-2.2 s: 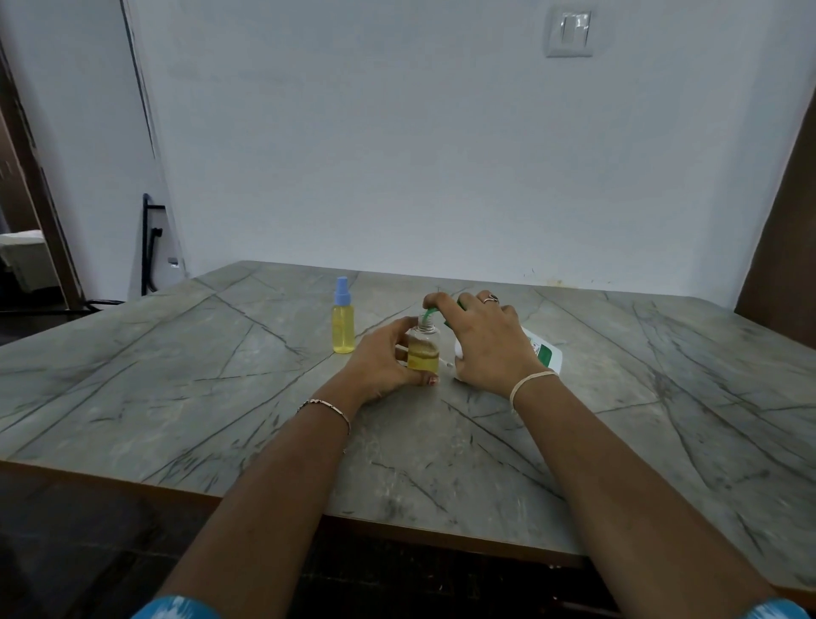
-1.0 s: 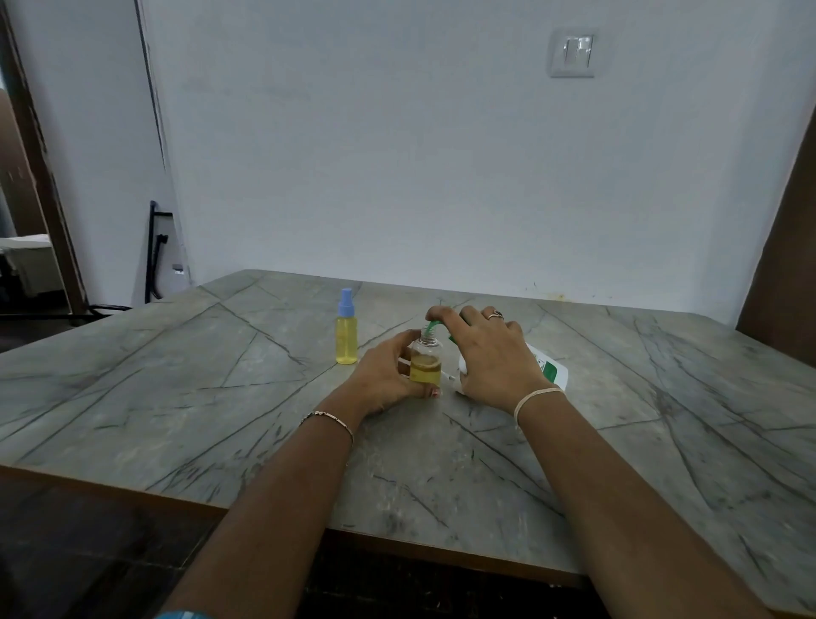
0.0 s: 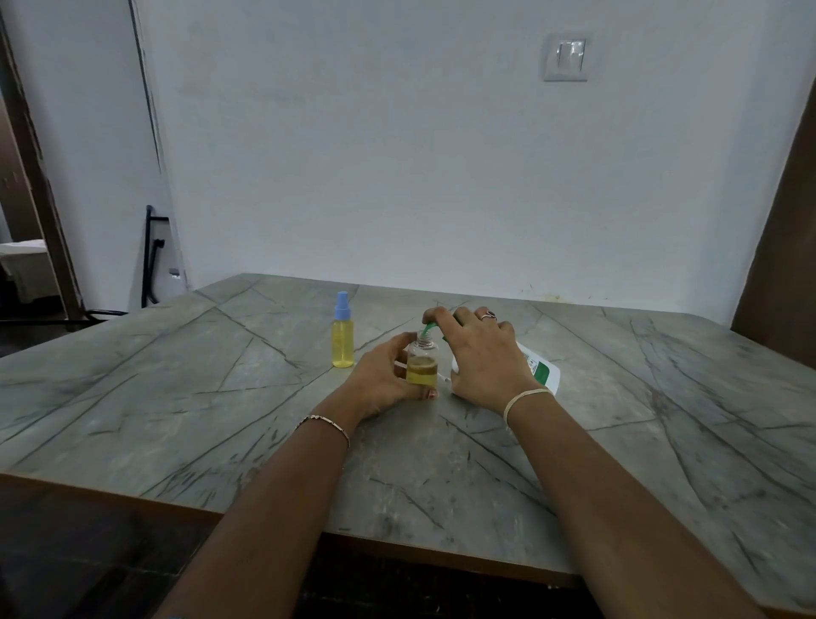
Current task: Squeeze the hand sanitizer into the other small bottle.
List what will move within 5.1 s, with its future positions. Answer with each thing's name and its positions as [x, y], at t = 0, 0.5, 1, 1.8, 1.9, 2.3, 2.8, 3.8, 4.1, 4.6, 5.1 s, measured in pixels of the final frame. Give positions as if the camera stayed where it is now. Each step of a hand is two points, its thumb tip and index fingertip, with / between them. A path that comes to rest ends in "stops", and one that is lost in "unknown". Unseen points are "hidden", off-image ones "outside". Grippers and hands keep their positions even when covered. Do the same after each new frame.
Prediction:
right hand: [458, 364]/[429, 313] [458, 366]/[413, 300] [459, 365]/[425, 312] [461, 367]/[428, 299] [461, 367]/[431, 306] [459, 365]/[431, 310] [448, 364]/[431, 315] [451, 366]/[430, 309] stops

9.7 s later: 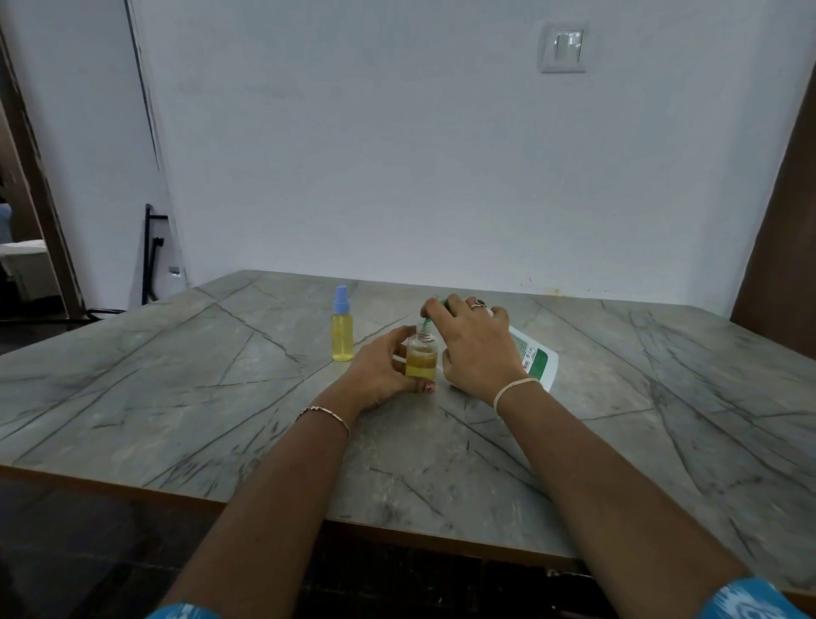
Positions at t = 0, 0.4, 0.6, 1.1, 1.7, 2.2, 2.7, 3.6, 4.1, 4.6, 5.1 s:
white sanitizer bottle with green pump: [515, 350] [516, 355] [514, 354] [516, 350] [515, 349] [514, 349] [502, 361] [494, 364] stops
right hand: [448, 348]/[428, 308] [457, 355]/[421, 297] [459, 351]/[421, 296] [461, 353]/[427, 301] [460, 352]/[427, 303] [453, 348]/[427, 303] [430, 352]/[438, 296] [451, 367]/[434, 305] stops

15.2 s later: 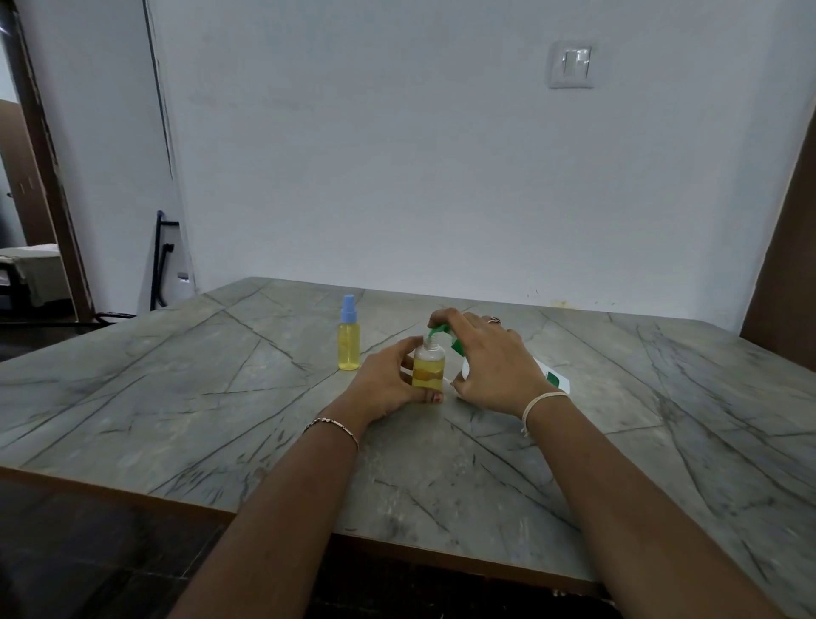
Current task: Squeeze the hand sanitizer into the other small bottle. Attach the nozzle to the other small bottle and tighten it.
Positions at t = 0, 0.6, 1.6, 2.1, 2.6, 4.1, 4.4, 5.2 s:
white sanitizer bottle with green pump: [509, 376] [504, 377] [505, 378] [506, 376] [503, 376] [543, 356] [543, 354] [548, 351]
left hand: [442, 396]/[424, 335] [444, 397]/[424, 337] [443, 396]/[421, 335] [441, 394]/[420, 333] [443, 396]/[423, 337] [454, 383]/[432, 336] [449, 381]/[428, 332] [445, 384]/[428, 342]
right hand: [455, 379]/[435, 323] [451, 374]/[437, 327] [449, 378]/[436, 323] [449, 375]/[437, 323] [450, 373]/[437, 325] [522, 321]/[548, 296] [529, 317]/[567, 298] [458, 382]/[470, 372]

